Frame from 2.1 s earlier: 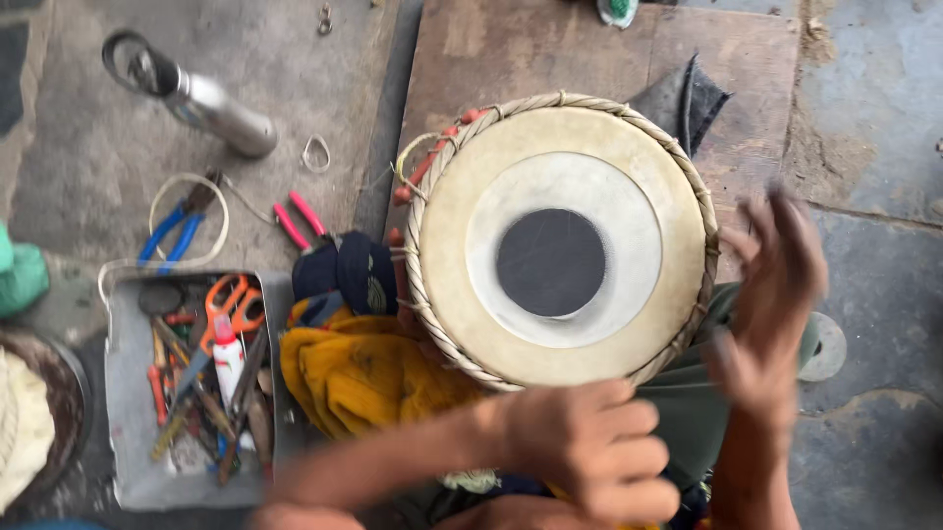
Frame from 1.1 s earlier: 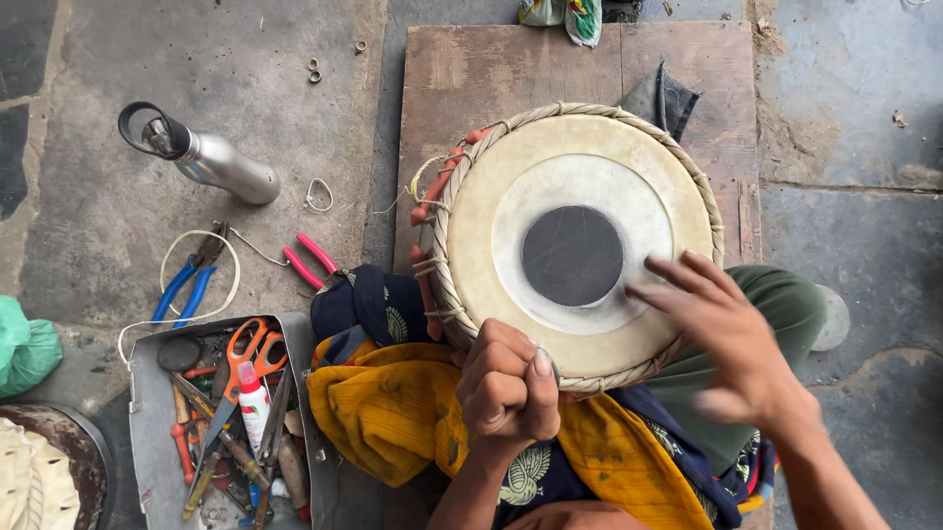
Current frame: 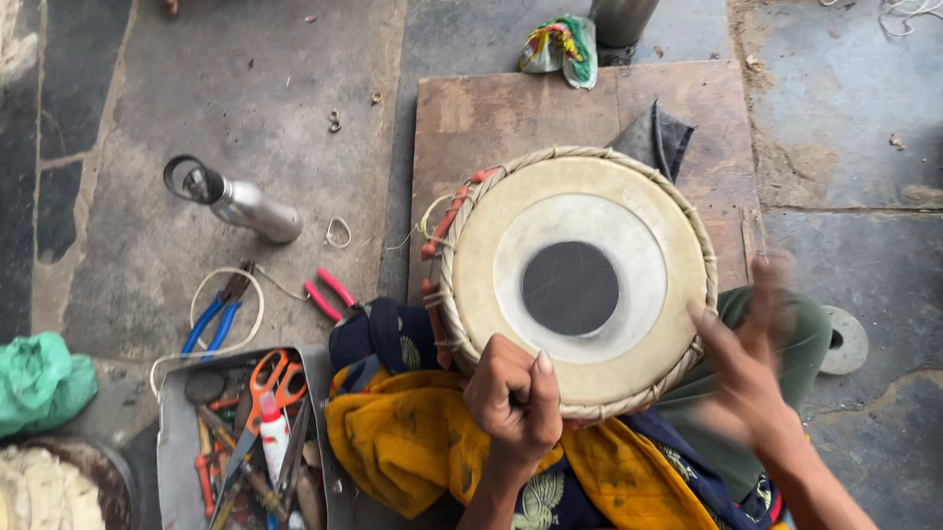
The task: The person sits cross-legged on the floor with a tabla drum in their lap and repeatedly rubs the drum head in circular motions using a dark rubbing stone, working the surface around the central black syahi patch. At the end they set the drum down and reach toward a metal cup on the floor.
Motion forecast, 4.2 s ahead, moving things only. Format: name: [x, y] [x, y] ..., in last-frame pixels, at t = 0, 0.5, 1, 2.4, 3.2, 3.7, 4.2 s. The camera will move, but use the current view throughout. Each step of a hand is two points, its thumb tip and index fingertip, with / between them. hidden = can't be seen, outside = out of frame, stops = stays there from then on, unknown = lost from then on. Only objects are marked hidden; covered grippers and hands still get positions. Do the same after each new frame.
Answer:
dark rubbing stone: [516, 399] [517, 397] [565, 368] [575, 423] [576, 423] [552, 366] [558, 307]
left hand: [542, 351]/[526, 387] [545, 351]/[528, 385] [583, 340]/[568, 359] [594, 425]/[574, 392] [599, 420]/[573, 389] [594, 369]/[529, 354] [569, 370]/[534, 352]
right hand: [654, 410]/[646, 319] [620, 404]/[605, 310] [648, 414]/[653, 320] [635, 392]/[632, 309] [648, 391]/[664, 305] [551, 350]/[522, 305] [531, 309]/[525, 281]

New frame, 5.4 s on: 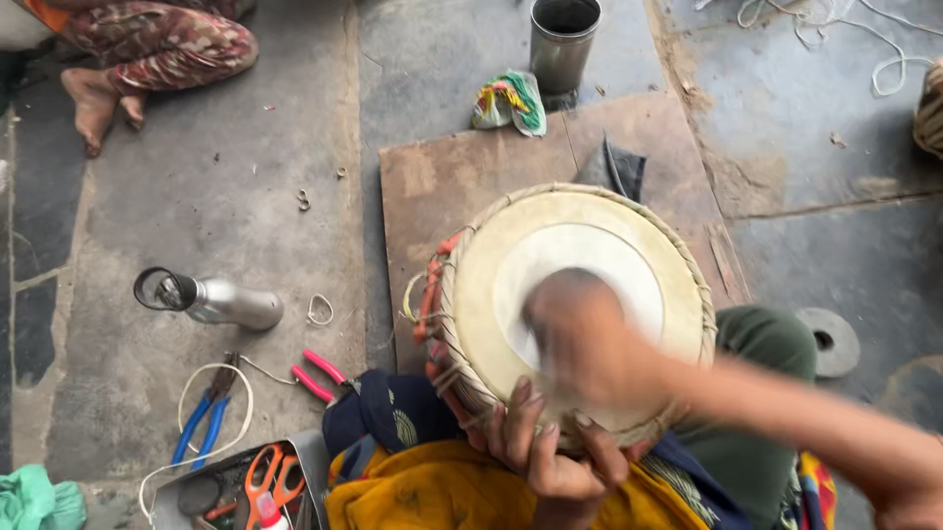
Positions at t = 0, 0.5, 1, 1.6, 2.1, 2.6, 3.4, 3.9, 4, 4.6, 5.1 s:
tabla drum: [576, 315] [569, 323] [577, 303] [552, 337] stops
dark rubbing stone: hidden hidden hidden [746, 250] hidden hidden hidden hidden hidden [618, 526] [649, 528]
left hand: [572, 419]/[548, 425] [564, 418]/[510, 404] [552, 416]/[501, 412] [534, 423]/[528, 374] [583, 414]/[549, 325] [547, 459]/[518, 389] [539, 497]/[478, 430] [437, 525]/[394, 452] [509, 504]/[468, 433] [547, 452]/[525, 400] [549, 451]/[527, 399]
right hand: [550, 324]/[546, 295] [568, 279]/[569, 253] [552, 339]/[540, 330] [809, 180]/[776, 181] outside [586, 529]/[598, 520] [585, 524]/[592, 516] [586, 524]/[593, 517] [586, 525]/[595, 519] outside/[603, 528] outside/[679, 498]

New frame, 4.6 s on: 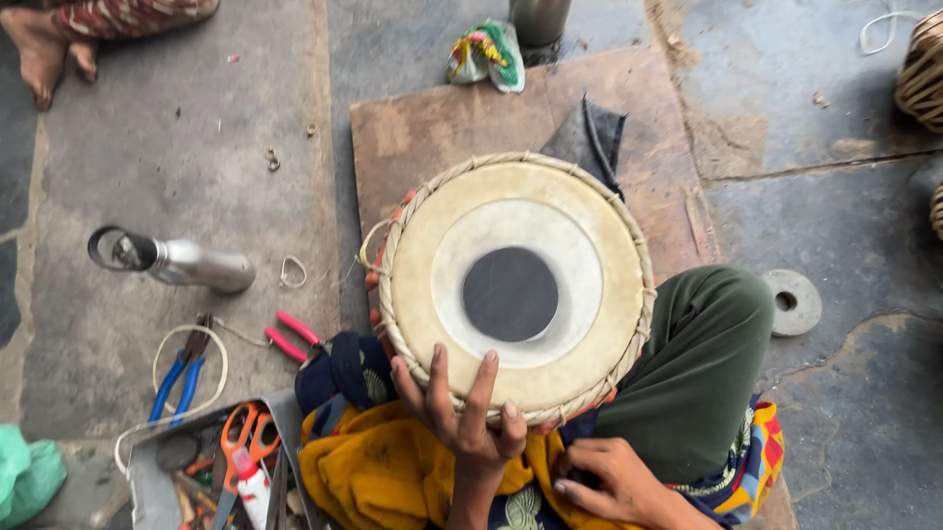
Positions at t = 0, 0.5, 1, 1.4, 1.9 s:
dark rubbing stone: [582, 477] [604, 478] stops
right hand: [564, 492]/[568, 479] [615, 505]/[632, 449] [603, 395]/[648, 297] [620, 342]/[657, 262] [637, 346]/[657, 271]

